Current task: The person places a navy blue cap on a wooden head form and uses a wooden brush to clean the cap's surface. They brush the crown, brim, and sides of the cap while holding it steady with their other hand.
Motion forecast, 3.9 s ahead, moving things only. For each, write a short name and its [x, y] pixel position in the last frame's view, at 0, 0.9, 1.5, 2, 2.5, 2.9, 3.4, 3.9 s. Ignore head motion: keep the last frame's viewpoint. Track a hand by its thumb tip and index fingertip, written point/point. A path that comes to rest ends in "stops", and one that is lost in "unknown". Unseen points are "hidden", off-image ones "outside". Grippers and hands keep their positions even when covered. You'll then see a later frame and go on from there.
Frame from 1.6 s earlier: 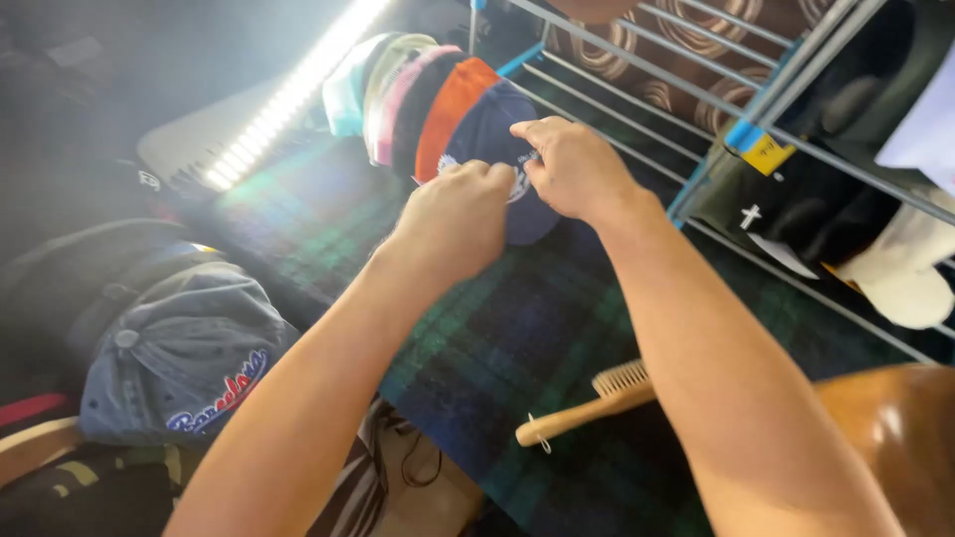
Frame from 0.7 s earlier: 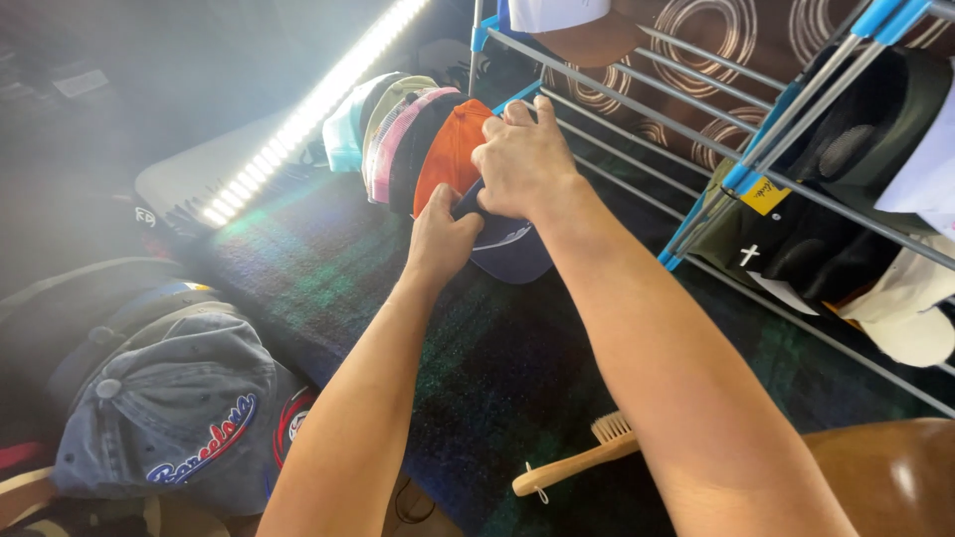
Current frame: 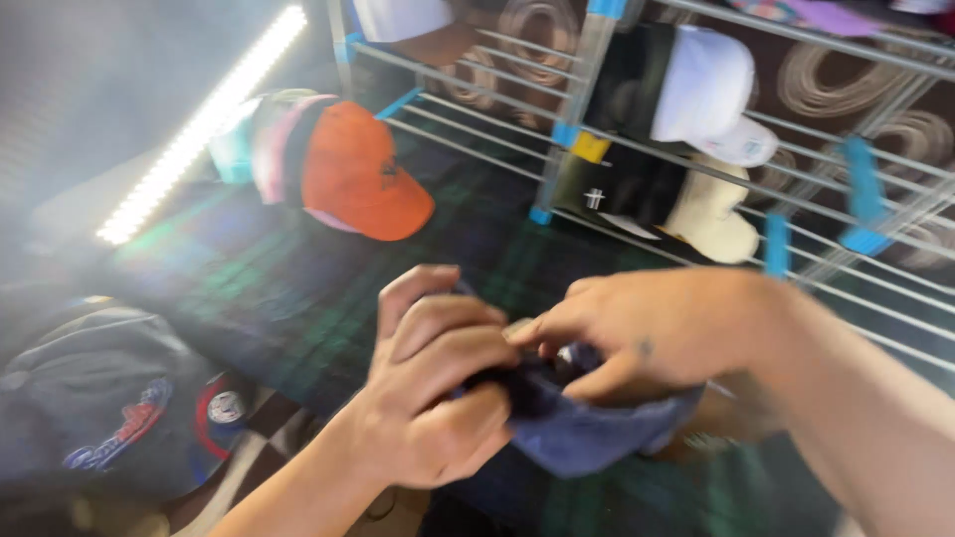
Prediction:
navy blue Mr. Beef cap: [589, 410] [763, 522] [781, 526] [745, 382] [734, 395] [716, 388] [729, 395] [722, 406]
left hand: [509, 404]/[491, 402] [716, 433]/[701, 414] [652, 376]/[665, 353] [671, 276]/[687, 260] [707, 267]/[709, 269] [666, 285]/[675, 279] [624, 372]/[604, 347] [602, 404]/[601, 370]
right hand: [564, 404]/[492, 360] [785, 463]/[770, 402] [918, 519]/[931, 460] [826, 283]/[833, 266] [831, 312]/[800, 298] [791, 333]/[791, 309] [904, 413]/[874, 398] [798, 480]/[810, 447]

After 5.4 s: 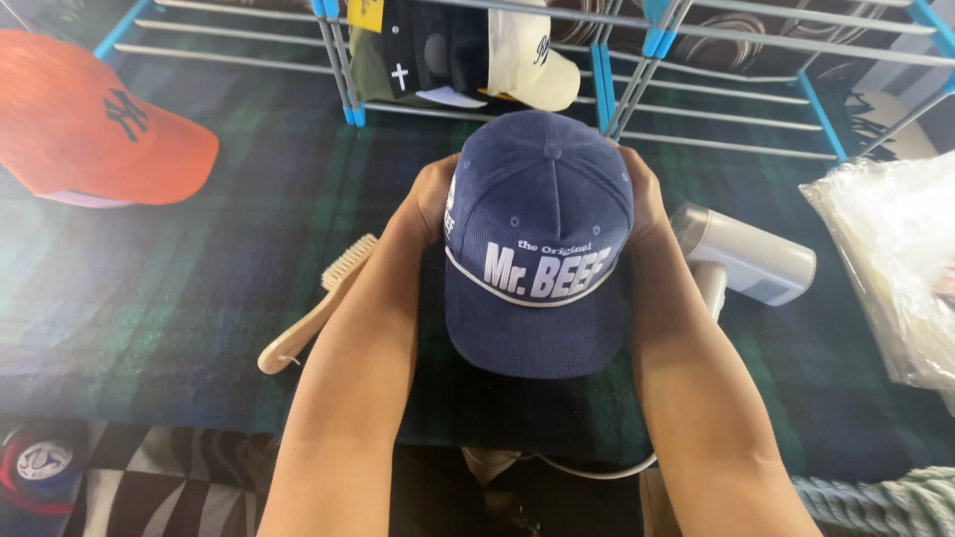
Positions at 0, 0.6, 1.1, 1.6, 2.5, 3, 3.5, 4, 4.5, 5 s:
wooden brush: [321, 309] [321, 309] [334, 293] [430, 190] [575, 101] [564, 84] [550, 65] [584, 42] [646, 94] [650, 118]
left hand: [480, 176]/[489, 170] [460, 145]/[482, 170] [345, 316]/[324, 291] [482, 249]/[433, 243] [441, 256]/[438, 235] [439, 259]/[435, 235] [438, 259]/[436, 236] [438, 263]/[436, 237] [435, 263]/[433, 235] [438, 256]/[436, 228]
right hand: [613, 151]/[592, 166] [598, 187]/[603, 162] [626, 159]/[620, 139] [477, 325]/[502, 219] [603, 139]/[606, 146] [597, 173]/[599, 183] [578, 122]/[580, 138] [588, 116]/[589, 121] [649, 163]/[643, 158] [656, 175]/[651, 173]

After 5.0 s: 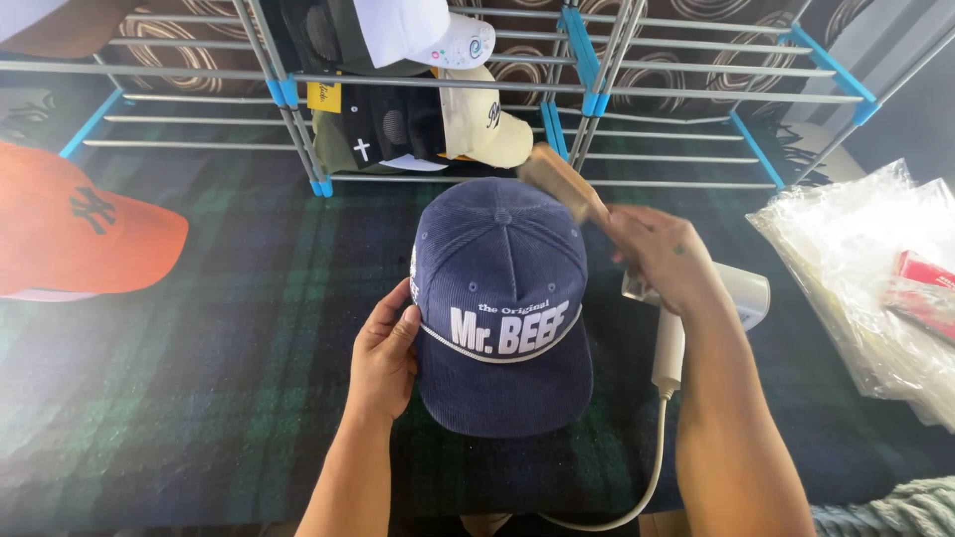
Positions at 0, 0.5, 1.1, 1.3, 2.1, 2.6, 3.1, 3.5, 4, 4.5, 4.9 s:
wooden brush: [579, 194] [549, 172] [551, 175] [558, 186] [592, 244] [611, 297] [600, 230] [599, 233] [608, 310] [610, 222] [546, 191]
right hand: [612, 217]/[607, 214] [585, 195]/[583, 189] [585, 198]/[582, 196] [616, 249]/[600, 241] [646, 280]/[626, 245] [601, 347]/[605, 300] [643, 264]/[629, 245] [627, 274]/[618, 252] [616, 347]/[608, 320] [643, 239]/[633, 232] [591, 233]/[580, 228]

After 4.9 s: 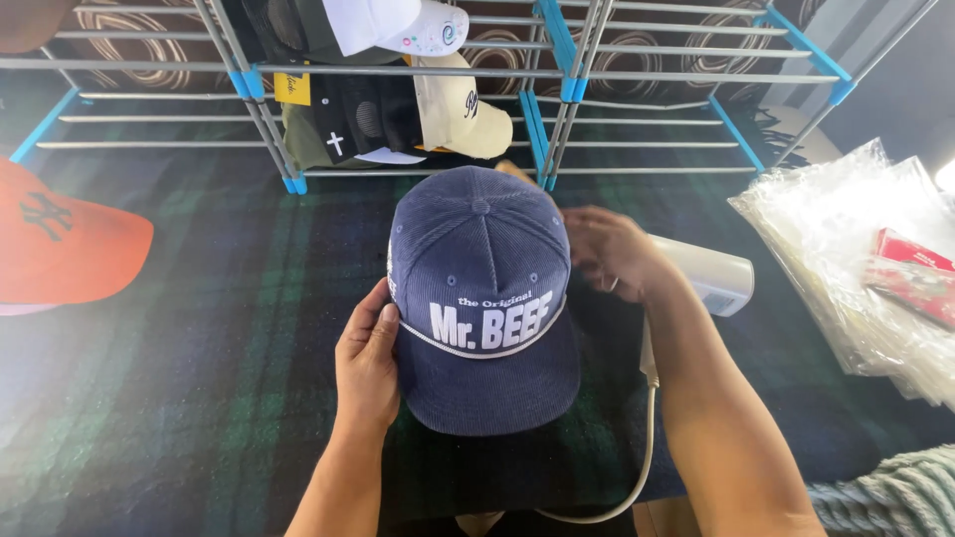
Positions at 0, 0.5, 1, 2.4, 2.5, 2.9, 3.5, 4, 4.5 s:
wooden brush: [525, 180] [577, 238] [633, 278] [622, 195] [614, 170] [416, 74] [421, 140] [423, 171] [415, 162]
left hand: [387, 308]/[384, 281] [388, 310]/[384, 281] [387, 309]/[389, 282] [347, 300]/[341, 275] [389, 284]/[386, 246] [393, 122]/[366, 56] [377, 242]/[387, 245] [390, 183]/[401, 195] [373, 168]/[393, 162]
right hand: [573, 222]/[561, 217] [600, 245]/[592, 240] [650, 324]/[645, 291] [656, 238]/[645, 211] [614, 239]/[640, 205] [485, 229]/[481, 184] [553, 188]/[539, 193] [557, 195]/[545, 212] [560, 206]/[545, 219]

